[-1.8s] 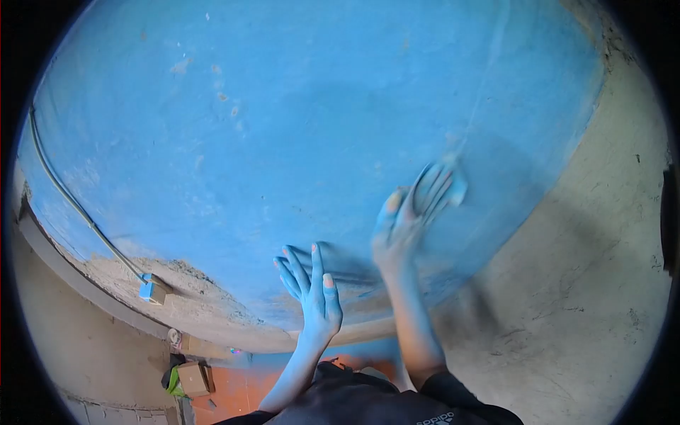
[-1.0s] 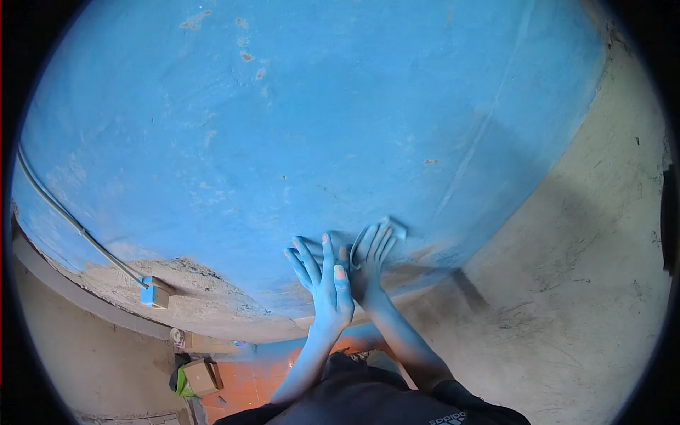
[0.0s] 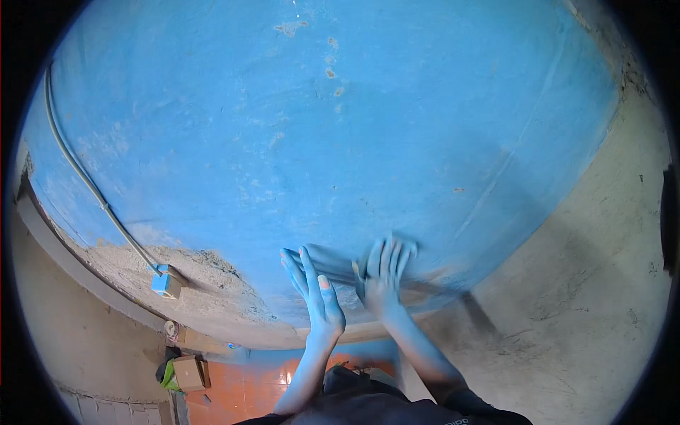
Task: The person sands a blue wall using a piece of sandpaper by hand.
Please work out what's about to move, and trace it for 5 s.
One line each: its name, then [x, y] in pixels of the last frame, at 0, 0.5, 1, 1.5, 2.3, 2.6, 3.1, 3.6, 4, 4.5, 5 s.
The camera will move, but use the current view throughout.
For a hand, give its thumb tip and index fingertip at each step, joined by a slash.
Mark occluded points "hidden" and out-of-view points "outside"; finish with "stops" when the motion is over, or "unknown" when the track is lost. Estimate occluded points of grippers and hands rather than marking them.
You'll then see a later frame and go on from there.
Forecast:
folded blue-dusted sandpaper: [391, 253] [383, 244] [456, 210] [480, 198] [414, 266] [389, 259] [396, 255] [349, 244] [371, 241] [307, 233] [309, 228]
left hand: [324, 281]/[301, 251] [333, 283]/[311, 254] [358, 286]/[339, 256] [397, 278]/[377, 248] [424, 305]/[405, 281] [432, 282]/[409, 261] [433, 260]/[382, 250] [380, 235]/[339, 241] [399, 236]/[363, 234] [362, 223]/[315, 224] [359, 221]/[311, 222]
right hand: [358, 265]/[378, 239] [351, 266]/[367, 235] [416, 217]/[450, 197] [444, 210]/[472, 187] [398, 289]/[396, 271] [399, 283]/[386, 271] [436, 275]/[428, 272] [469, 239]/[457, 228] [463, 240]/[454, 226] [447, 243]/[436, 226] [449, 243]/[440, 228]

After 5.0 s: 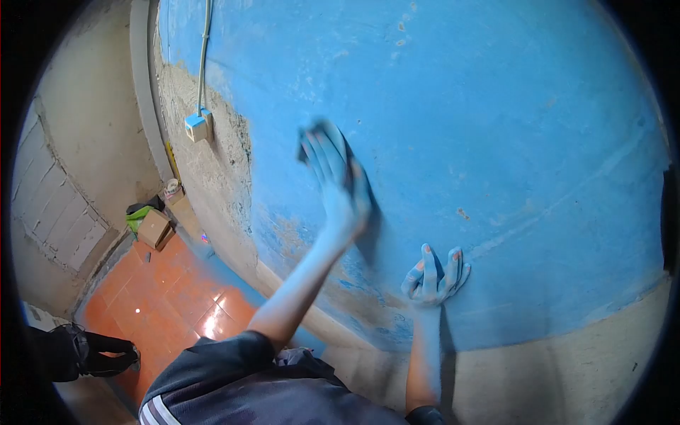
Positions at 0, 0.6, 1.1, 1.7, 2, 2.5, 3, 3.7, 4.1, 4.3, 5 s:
folded blue-dusted sandpaper: [323, 145] [366, 262] [362, 268] [300, 174] [327, 234] [311, 218] [322, 197] [382, 268] [373, 224] [379, 259] [380, 252]
left hand: [365, 174]/[328, 142] [381, 284]/[366, 255] [376, 286]/[357, 258] [326, 194]/[302, 166] [345, 256]/[329, 224] [328, 239]/[312, 207] [342, 222]/[323, 186] [388, 284]/[387, 252] [397, 239]/[380, 202] [384, 282]/[386, 250] [396, 271]/[384, 240]
right hand: [425, 266]/[427, 247] [425, 267]/[427, 248] [419, 264]/[421, 245] [373, 236]/[377, 216] [352, 215]/[358, 195] [350, 210]/[357, 191] [380, 238]/[397, 217] [422, 270]/[434, 248] [422, 272]/[428, 250] [422, 275]/[426, 255] [434, 258]/[442, 237]

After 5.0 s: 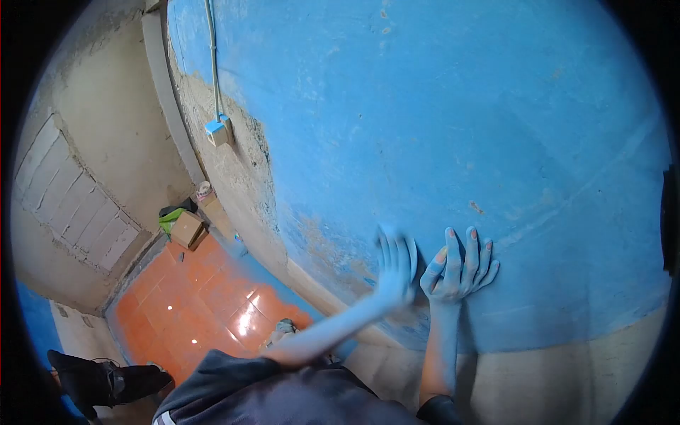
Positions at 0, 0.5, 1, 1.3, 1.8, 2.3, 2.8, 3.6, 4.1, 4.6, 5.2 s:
folded blue-dusted sandpaper: [396, 249] [398, 269] [397, 266] [393, 239] [394, 273] [389, 271] [357, 234] [379, 234] [390, 213] [429, 225] [465, 271]
left hand: [413, 268]/[399, 236] [414, 292]/[400, 260] [408, 287]/[398, 252] [412, 259]/[390, 226] [408, 282]/[389, 254] [406, 288]/[390, 258] [380, 249]/[357, 220] [393, 261]/[388, 225] [362, 252]/[394, 218] [388, 251]/[433, 231] [369, 201]/[393, 170]
right hand: [446, 254]/[454, 232] [445, 258]/[451, 236] [444, 258]/[447, 237] [444, 259]/[446, 237] [442, 260]/[441, 239] [440, 261]/[440, 240] [436, 262]/[438, 242] [394, 255]/[407, 235] [387, 252]/[391, 236] [365, 250]/[389, 240] [434, 262]/[467, 263]

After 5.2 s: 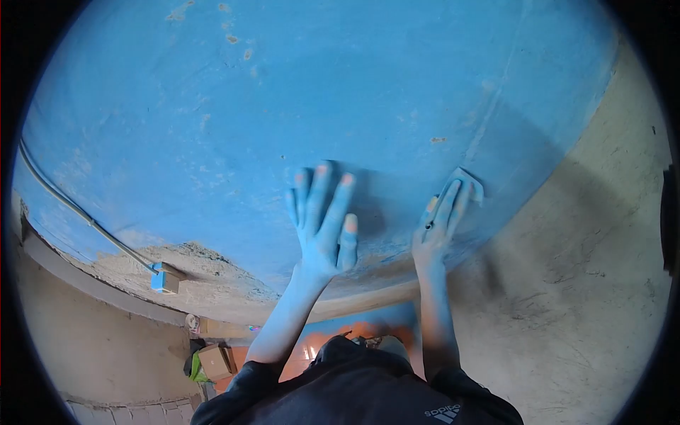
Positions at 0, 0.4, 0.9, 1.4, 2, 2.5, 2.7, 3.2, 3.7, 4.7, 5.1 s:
folded blue-dusted sandpaper: [459, 189] [475, 175] [415, 224] [426, 227] [441, 177] [412, 223] [471, 186] [433, 196] [429, 228] [436, 190] [430, 186]
left hand: [355, 219]/[347, 175] [344, 224]/[326, 191] unknown
right hand: [430, 205]/[456, 183] [442, 181]/[473, 166] [390, 224]/[421, 209] [399, 227]/[432, 217] [397, 194]/[436, 169] [375, 232]/[409, 214] [424, 196]/[456, 184] [386, 208]/[417, 186] [404, 226]/[431, 207] [394, 208]/[414, 182] [384, 205]/[406, 180]

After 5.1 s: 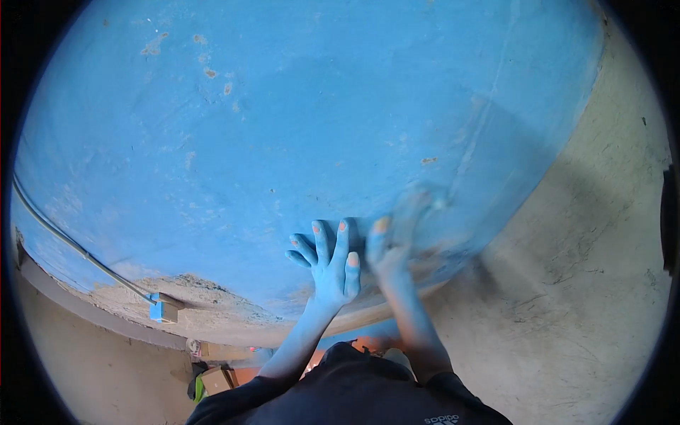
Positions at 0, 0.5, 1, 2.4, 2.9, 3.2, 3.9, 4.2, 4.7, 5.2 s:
folded blue-dusted sandpaper: [423, 204] [393, 248] [422, 254] [456, 195] [427, 228] [460, 202] [396, 252] [398, 242] [392, 257] [392, 267]
right hand: [378, 226]/[399, 199] [374, 258]/[393, 236] [400, 257]/[421, 239] [413, 216]/[431, 195] [389, 238]/[414, 220] [406, 226]/[432, 207] [372, 264]/[393, 241] [369, 247]/[391, 227] [363, 267]/[381, 245] [368, 278]/[386, 254]

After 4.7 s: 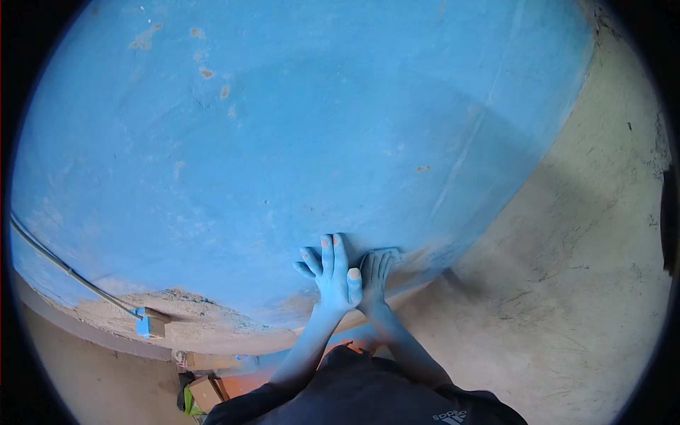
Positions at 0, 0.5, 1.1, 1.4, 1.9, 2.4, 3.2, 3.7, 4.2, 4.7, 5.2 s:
folded blue-dusted sandpaper: [380, 262] [380, 271] [444, 210] [425, 244] [431, 235] [450, 206] [432, 231] [431, 238] [429, 237] [491, 182] [476, 197]
right hand: [351, 273]/[369, 251] [356, 284]/[373, 259] [411, 225]/[434, 196] [403, 252]/[419, 230] [406, 251]/[426, 219] [420, 221]/[446, 189] [406, 243]/[431, 217] [409, 250]/[430, 223] [404, 245]/[429, 217] [437, 183]/[462, 162] [443, 204]/[458, 180]

